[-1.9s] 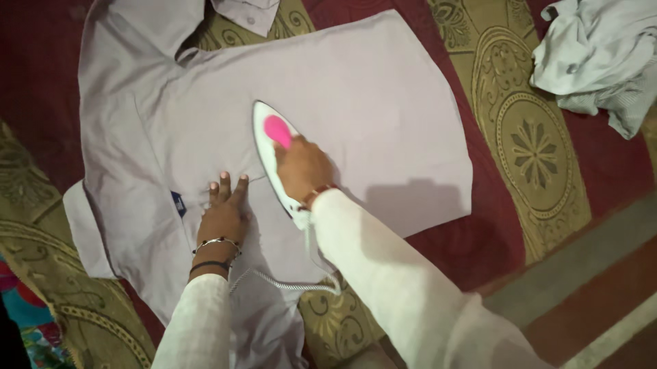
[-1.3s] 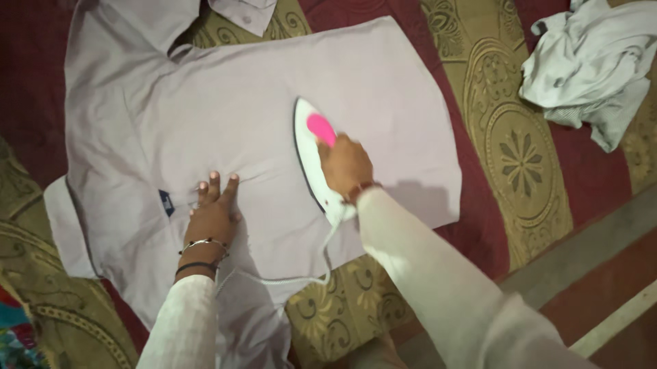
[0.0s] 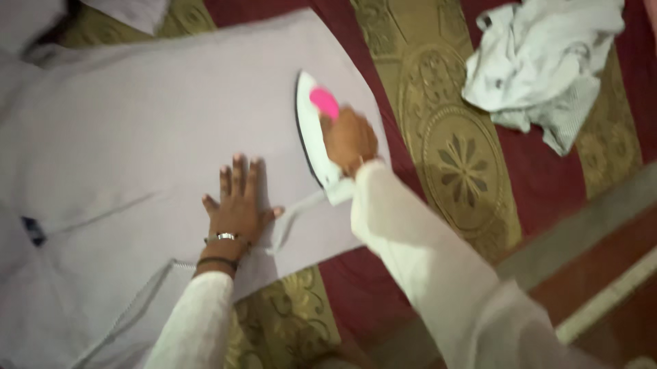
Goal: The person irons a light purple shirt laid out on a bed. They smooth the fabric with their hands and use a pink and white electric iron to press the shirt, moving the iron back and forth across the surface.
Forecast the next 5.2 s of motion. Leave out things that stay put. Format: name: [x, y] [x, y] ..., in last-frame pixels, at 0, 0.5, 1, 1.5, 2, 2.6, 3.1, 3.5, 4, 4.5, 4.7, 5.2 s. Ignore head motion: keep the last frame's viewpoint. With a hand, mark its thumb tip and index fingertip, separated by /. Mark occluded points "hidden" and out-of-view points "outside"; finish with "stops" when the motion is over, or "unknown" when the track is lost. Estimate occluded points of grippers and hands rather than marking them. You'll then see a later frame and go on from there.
pink and white electric iron: [324, 131] [352, 134] [378, 151] [383, 158] [334, 184] [153, 212] [58, 195] [53, 204] outside outside outside outside
left hand: [281, 214]/[255, 161] [302, 220]/[272, 160] [307, 222]/[280, 165] [306, 222]/[278, 164] [261, 215]/[249, 169] [85, 269]/[44, 236] [13, 289]/outside outside outside outside outside outside
right hand: [321, 114]/[338, 122] [349, 115]/[363, 125] [377, 137]/[389, 147] [380, 147]/[387, 155] [323, 175]/[339, 179] [137, 226]/[183, 208] [38, 207]/[88, 182] [33, 219]/[85, 195] outside/[35, 194] outside outside/[17, 173] outside

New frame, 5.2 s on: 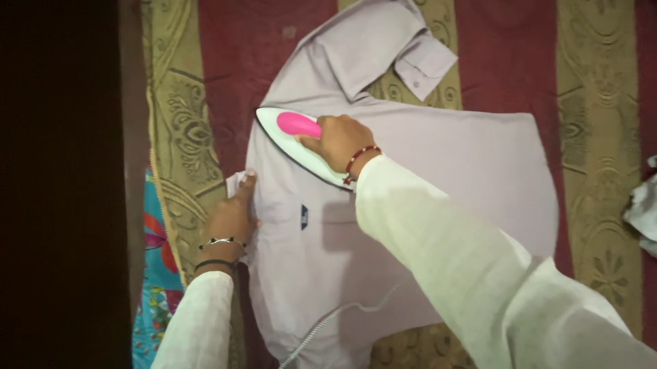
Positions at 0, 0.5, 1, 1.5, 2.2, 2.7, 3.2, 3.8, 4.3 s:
pink and white electric iron: [306, 144] [324, 145] [381, 156] [391, 149] [390, 135] [360, 133] [370, 133] [365, 153] [320, 165]
left hand: [258, 225]/[252, 173] [258, 228]/[252, 176] [258, 230]/[252, 177] [254, 229]/[250, 177] [254, 227]/[250, 178] [257, 229]/[254, 181] [258, 230]/[254, 180] [254, 229]/[253, 181] [253, 212]/[241, 179]
right hand: [301, 140]/[322, 138] [317, 144]/[338, 137] [375, 158]/[393, 151] [388, 151]/[407, 146] [387, 140]/[405, 131] [359, 136]/[373, 123] [368, 139]/[384, 127] [359, 159]/[378, 152] [313, 169]/[333, 162]

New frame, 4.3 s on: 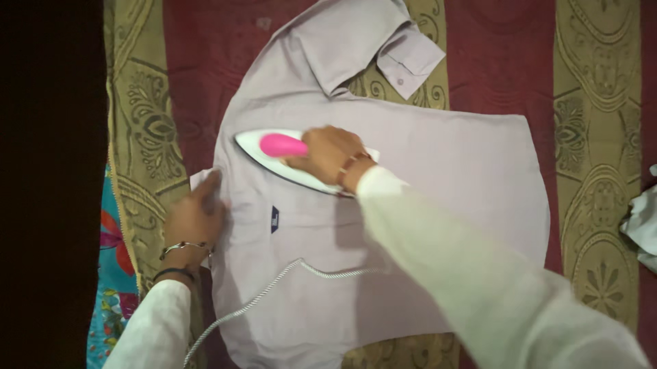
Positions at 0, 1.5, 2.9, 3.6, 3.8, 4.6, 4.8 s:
pink and white electric iron: [294, 159] [261, 172] [285, 166] [319, 168] [322, 167] [235, 247] [228, 234]
left hand: [225, 205]/[213, 169] [204, 180]/[195, 183] [203, 180]/[195, 179] [202, 185]/[192, 185] [200, 182]/[192, 184] [198, 224]/[189, 222] [201, 227]/[189, 224]
right hand: [286, 163]/[309, 156] [246, 181]/[281, 180] [270, 168]/[297, 173] [311, 165]/[336, 167] [316, 158]/[342, 167] [228, 229]/[246, 247] [213, 217]/[231, 236]

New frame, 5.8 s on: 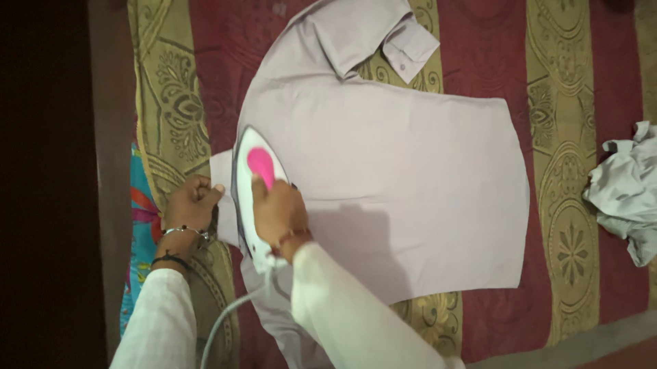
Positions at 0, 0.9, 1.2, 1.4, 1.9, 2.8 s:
pink and white electric iron: [263, 193] [303, 199] [307, 203] [319, 224] [344, 246] [265, 225]
left hand: [221, 187]/[213, 187] [223, 189]/[217, 187] [234, 221]/[213, 207] [265, 252]/[265, 239] [244, 346]/[236, 337] [221, 216]/[217, 222]
right hand: [255, 174]/[269, 194] [300, 185]/[313, 202] [304, 187]/[319, 202] [317, 210]/[330, 221] [343, 234]/[351, 244] [257, 212]/[269, 227]

